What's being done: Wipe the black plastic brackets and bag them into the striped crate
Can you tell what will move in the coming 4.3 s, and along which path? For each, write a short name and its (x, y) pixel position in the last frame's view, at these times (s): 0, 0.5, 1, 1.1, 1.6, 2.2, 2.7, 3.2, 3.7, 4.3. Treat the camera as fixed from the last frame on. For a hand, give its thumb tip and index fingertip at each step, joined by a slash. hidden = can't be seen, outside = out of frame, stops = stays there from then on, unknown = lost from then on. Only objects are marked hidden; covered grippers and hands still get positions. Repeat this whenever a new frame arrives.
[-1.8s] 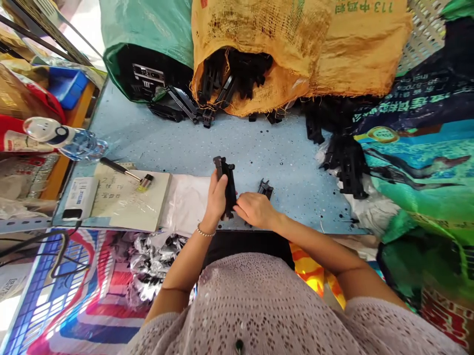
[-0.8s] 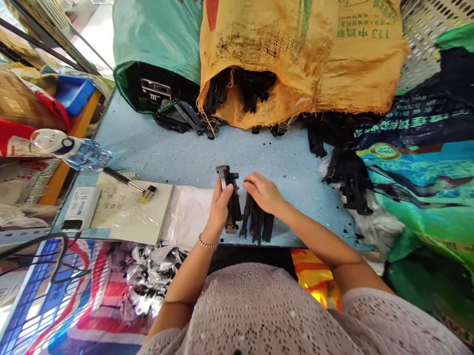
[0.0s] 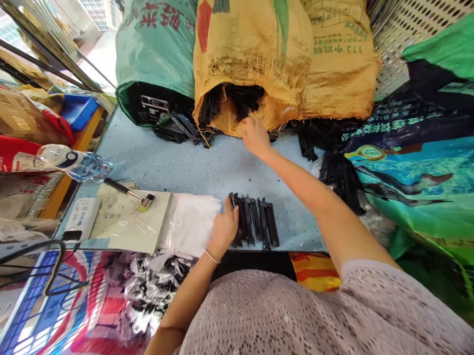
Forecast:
black plastic bracket: hidden (235, 143) (219, 204) (227, 209) hidden hidden hidden hidden hidden hidden
black plastic bracket: hidden hidden (260, 146) (260, 146) (260, 146) (242, 216) (230, 229) (232, 226) (246, 233) (200, 237)
left hand: (236, 207)/(227, 197) (225, 193)/(223, 184) (222, 190)/(223, 183) (226, 193)/(228, 189) (220, 196)/(223, 201) (235, 206)/(232, 189) (227, 205)/(229, 201) (230, 204)/(230, 205) (227, 230)/(223, 220) (201, 234)/(201, 233)
right hand: (244, 131)/(244, 127) (246, 155)/(245, 161) (239, 204)/(243, 209) (237, 192)/(242, 195) (240, 210)/(243, 213) (253, 200)/(249, 213) (232, 222)/(240, 222) (278, 214)/(274, 199) (247, 246)/(244, 225) (214, 239)/(211, 231)

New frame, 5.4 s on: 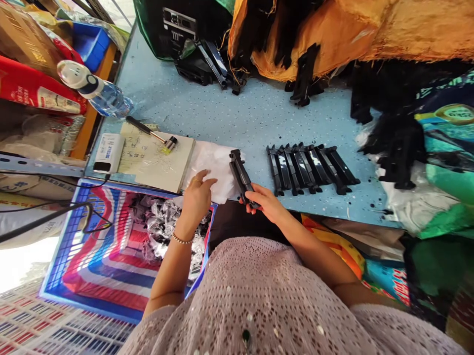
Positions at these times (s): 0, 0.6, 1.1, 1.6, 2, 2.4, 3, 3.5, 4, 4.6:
black plastic bracket: (243, 180) (237, 184) (186, 252) hidden hidden hidden hidden hidden hidden hidden
black plastic bracket: (278, 171) (278, 171) (277, 168) (266, 172) (257, 162) (238, 156) (231, 171) (180, 208) hidden hidden
clear plastic bag: (213, 176) (222, 174) (185, 226) hidden hidden hidden hidden hidden hidden hidden
clear plastic bag: hidden hidden hidden hidden (218, 173) (214, 173) (229, 170) (176, 211) hidden hidden
left hand: (206, 187)/(218, 178) (222, 198)/(232, 172) (188, 249)/(201, 237) (210, 215)/(210, 215) (227, 177)/(226, 181) (208, 180)/(218, 171) (236, 212)/(252, 195) (190, 237)/(198, 226) (199, 228)/(193, 231) (235, 185)/(235, 185)
right hand: (247, 193)/(245, 196) (243, 187)/(235, 197) (273, 185)/(273, 176) (274, 184)/(271, 179) (257, 177)/(253, 175) (241, 171)/(240, 170) (239, 190)/(237, 191) (234, 199)/(225, 187) (221, 174)/(210, 162) (300, 181)/(302, 168)

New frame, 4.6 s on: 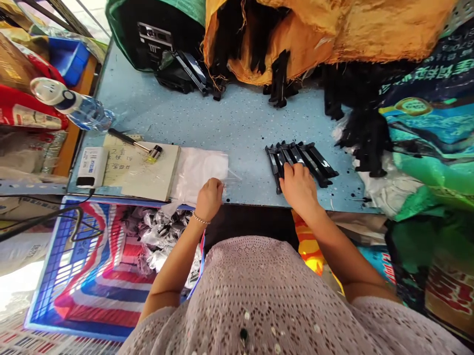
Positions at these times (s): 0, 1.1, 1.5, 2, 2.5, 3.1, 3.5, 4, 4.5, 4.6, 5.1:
black plastic bracket: (276, 167) (251, 185) (237, 179) hidden hidden hidden hidden hidden hidden hidden hidden
black plastic bracket: (294, 157) (294, 157) (294, 157) (292, 162) (269, 167) (224, 155) (222, 155) (230, 189) (189, 206) (198, 204) (183, 224)
clear plastic bag: (213, 174) (210, 175) (234, 176) hidden hidden hidden hidden hidden hidden hidden hidden
clear plastic bag: hidden hidden hidden hidden hidden (205, 177) (205, 177) (205, 174) (196, 200) (205, 197) (189, 220)
left hand: (223, 188)/(223, 188) (214, 185)/(216, 175) (235, 205)/(250, 188) (195, 247)/(192, 250) (211, 209)/(208, 209) (212, 178)/(208, 177) (207, 179)/(210, 178) (201, 184)/(209, 160) (213, 230)/(221, 215) (210, 231)/(217, 218) (198, 246)/(207, 234)
right hand: (283, 178)/(284, 165) (256, 198)/(251, 199) (244, 193)/(243, 183) (295, 174)/(295, 165) (276, 179)/(273, 173) (228, 168)/(228, 170) (226, 168)/(225, 169) (241, 194)/(236, 197) (241, 195)/(231, 185) (236, 193)/(226, 185) (219, 185)/(216, 185)

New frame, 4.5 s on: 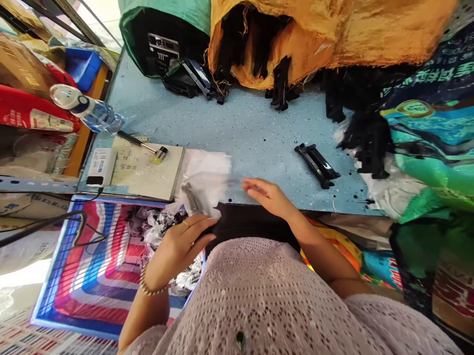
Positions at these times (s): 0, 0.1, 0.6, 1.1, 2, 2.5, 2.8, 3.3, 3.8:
black plastic bracket: (321, 163) (321, 163) (321, 163) (321, 163) (295, 171) (250, 159) (257, 162) (279, 167) (258, 180)
black plastic bracket: (194, 201) (202, 199) (189, 219) hidden hidden hidden hidden hidden hidden
clear plastic bag: (200, 197) (209, 195) (193, 217) hidden hidden hidden hidden hidden hidden
clear plastic bag: hidden hidden (211, 179) (214, 171) (233, 165) (228, 170) (233, 173) (241, 172) (243, 159)
left hand: (216, 226)/(224, 212) (214, 227)/(220, 216) (202, 242)/(210, 232) (209, 224)/(208, 225) (235, 166)/(236, 174) (233, 169)/(234, 171) (240, 170)/(230, 172) (233, 175)/(239, 162) (242, 188)/(254, 166)
right hand: (244, 193)/(234, 184) (239, 192)/(229, 184) (223, 184)/(219, 185) (228, 166)/(231, 172) (295, 178)/(288, 174) (251, 167)/(245, 169) (258, 173)/(254, 173) (277, 181)/(272, 181) (260, 180)/(256, 171)

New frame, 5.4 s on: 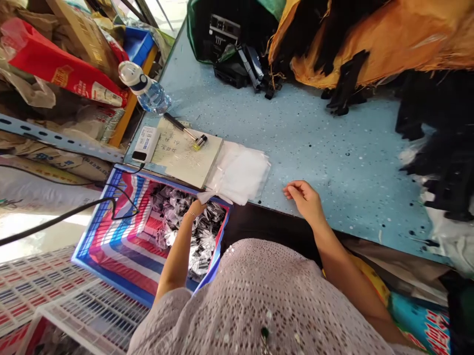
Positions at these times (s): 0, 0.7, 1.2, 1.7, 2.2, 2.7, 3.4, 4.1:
black plastic bracket: (347, 83) (355, 84) (351, 146) (338, 144) (425, 185) stops
black plastic bracket: hidden hidden hidden hidden (333, 115) (288, 164) (303, 188) hidden
black plastic bracket: hidden hidden hidden hidden hidden hidden (325, 93) (298, 146)
left hand: (212, 207)/(210, 205) (305, 152)/(301, 147) (312, 156)/(305, 140) (296, 149)/(292, 146) (306, 162)/(302, 156) (306, 156)/(302, 146) (295, 172)/(283, 161) (311, 134)/(305, 140)
right hand: (288, 188)/(286, 188) (344, 88)/(329, 103) (324, 146)/(323, 154) (314, 155)/(309, 168) (350, 122)/(340, 131) (311, 139)/(308, 144) (320, 94)/(331, 93) (311, 168)/(309, 170)

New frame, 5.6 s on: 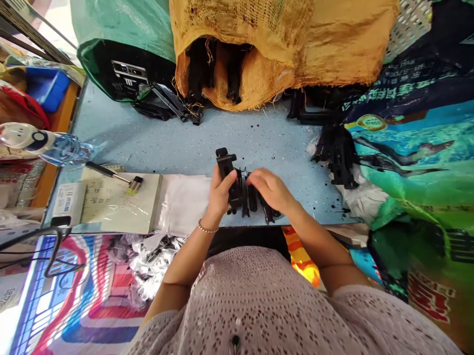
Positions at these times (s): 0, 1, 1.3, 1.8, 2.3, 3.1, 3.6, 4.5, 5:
black plastic bracket: (307, 110) (307, 106) (289, 130) (232, 194) (212, 198) (237, 185) (201, 183) (202, 212) (146, 274)
clear plastic bag: hidden hidden hidden hidden hidden (192, 198) (189, 209) (182, 204) (168, 243)
left hand: (234, 170)/(234, 165) (226, 181)/(217, 170) (226, 177)/(225, 166) (232, 178)/(234, 184) (216, 177)/(219, 185) (200, 204)/(201, 208) (190, 207)/(191, 206) (186, 221)/(194, 200) (162, 281)/(169, 262)
right hand: (247, 180)/(244, 185) (303, 117)/(303, 106) (288, 144)/(292, 123) (236, 169)/(242, 176) (244, 199)/(242, 196) (245, 203)/(240, 198) (205, 193)/(207, 194) (210, 214)/(210, 224) (207, 225)/(202, 219)

